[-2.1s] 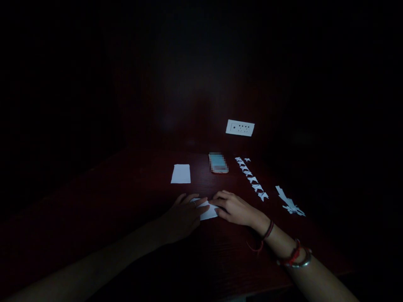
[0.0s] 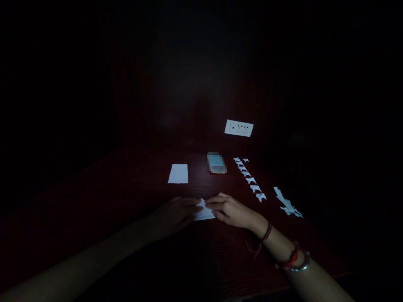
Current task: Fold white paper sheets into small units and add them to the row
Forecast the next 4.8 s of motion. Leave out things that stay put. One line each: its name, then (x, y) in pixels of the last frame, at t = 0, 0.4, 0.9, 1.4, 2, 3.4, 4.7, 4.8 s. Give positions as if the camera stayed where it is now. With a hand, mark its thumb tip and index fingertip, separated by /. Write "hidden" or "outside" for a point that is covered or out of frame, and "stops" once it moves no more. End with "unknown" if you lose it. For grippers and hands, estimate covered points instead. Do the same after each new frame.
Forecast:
right hand: (215, 213)/(205, 208) (215, 213)/(204, 208) (214, 216)/(206, 213) (212, 210)/(213, 209) (211, 213)/(211, 213) (214, 218)/(203, 211) (215, 223)/(213, 215) (216, 223)/(215, 218)

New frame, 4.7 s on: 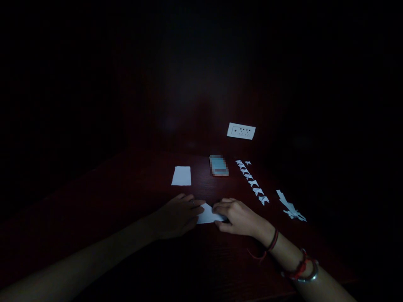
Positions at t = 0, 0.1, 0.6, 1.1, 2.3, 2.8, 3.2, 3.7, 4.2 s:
left hand: (197, 219)/(206, 212) (197, 219)/(206, 212) (196, 217)/(206, 212) (194, 219)/(205, 212) (187, 221)/(197, 218) unknown
right hand: (218, 224)/(216, 217) (219, 225)/(218, 220) (224, 228)/(228, 226) (221, 211)/(215, 210) (213, 210)/(205, 203) (213, 210)/(205, 204) (214, 211)/(205, 203) (215, 212)/(209, 197) (213, 227)/(208, 219)

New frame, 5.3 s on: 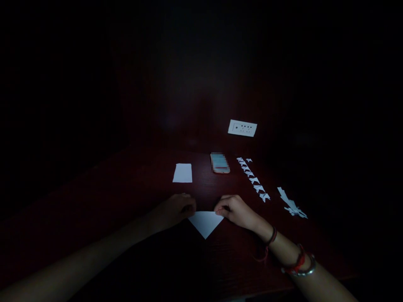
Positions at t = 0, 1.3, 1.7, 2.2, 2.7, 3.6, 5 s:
white paper sheet folded into a triangle: (205, 221) (205, 222) (206, 223) (204, 223) (205, 224) (205, 223) (201, 200)
left hand: (195, 210)/(194, 214) (194, 212)/(198, 215) (192, 214)/(198, 218) (186, 215)/(197, 218) (186, 215)/(196, 219) (185, 221)/(194, 217) (197, 200)/(203, 199)
right hand: (217, 212)/(215, 214) (217, 214)/(212, 216) (219, 216)/(217, 217) (219, 220)/(217, 221) (225, 223)/(218, 221) (225, 212)/(219, 209) (209, 201)/(206, 202)

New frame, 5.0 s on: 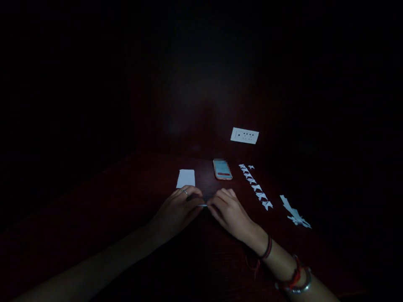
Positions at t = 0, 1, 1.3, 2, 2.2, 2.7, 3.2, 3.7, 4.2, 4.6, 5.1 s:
white paper sheet folded into a triangle: (203, 206) (206, 209) (206, 210) (202, 210) (194, 204) (205, 210) (206, 207) (206, 208) (206, 210) (206, 211) (212, 205)
left hand: (200, 206)/(206, 205) (200, 209)/(203, 213) (202, 210)/(206, 211) (196, 208)/(199, 213) (190, 203)/(192, 208) (200, 208)/(204, 211) (197, 205)/(202, 199) (199, 207)/(204, 210) (201, 209)/(207, 211) (196, 207)/(199, 211) (194, 198)/(197, 196)
right hand: (211, 207)/(209, 208) (211, 212)/(209, 212) (211, 211)/(209, 213) (219, 210)/(219, 212) (227, 201)/(227, 204) (213, 209)/(211, 211) (217, 206)/(216, 207) (214, 209)/(211, 210) (211, 212)/(209, 213) (214, 212)/(212, 212) (221, 202)/(219, 205)

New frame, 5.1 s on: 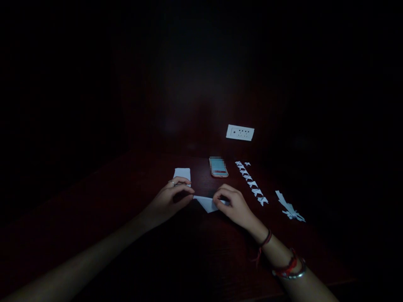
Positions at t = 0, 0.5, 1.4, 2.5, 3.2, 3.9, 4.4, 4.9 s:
white paper sheet folded into a triangle: (208, 203) (207, 208) (207, 208) (207, 215) (205, 229) stops
left hand: (190, 196)/(193, 195) (195, 201)/(199, 204) (195, 200)/(197, 204) (199, 202)/(200, 205) (196, 211)/(197, 213) (201, 215)/(207, 213) stops
right hand: (218, 200)/(216, 203) (210, 204)/(206, 202) (209, 208)/(206, 201) (206, 205)/(203, 202) (206, 209)/(202, 206) (207, 209)/(209, 208) stops

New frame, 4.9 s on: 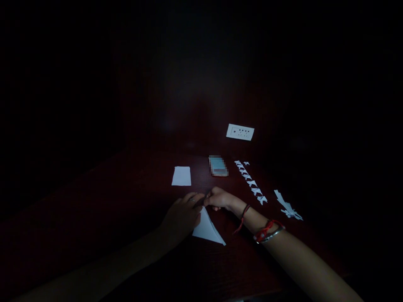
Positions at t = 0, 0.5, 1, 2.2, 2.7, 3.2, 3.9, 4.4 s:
right hand: (205, 205)/(208, 206) (204, 205)/(207, 207) (204, 204)/(207, 208) (206, 208)/(209, 212) (207, 209)/(209, 213) (208, 211)/(210, 214) (211, 212)/(213, 217) (209, 215)/(214, 219)

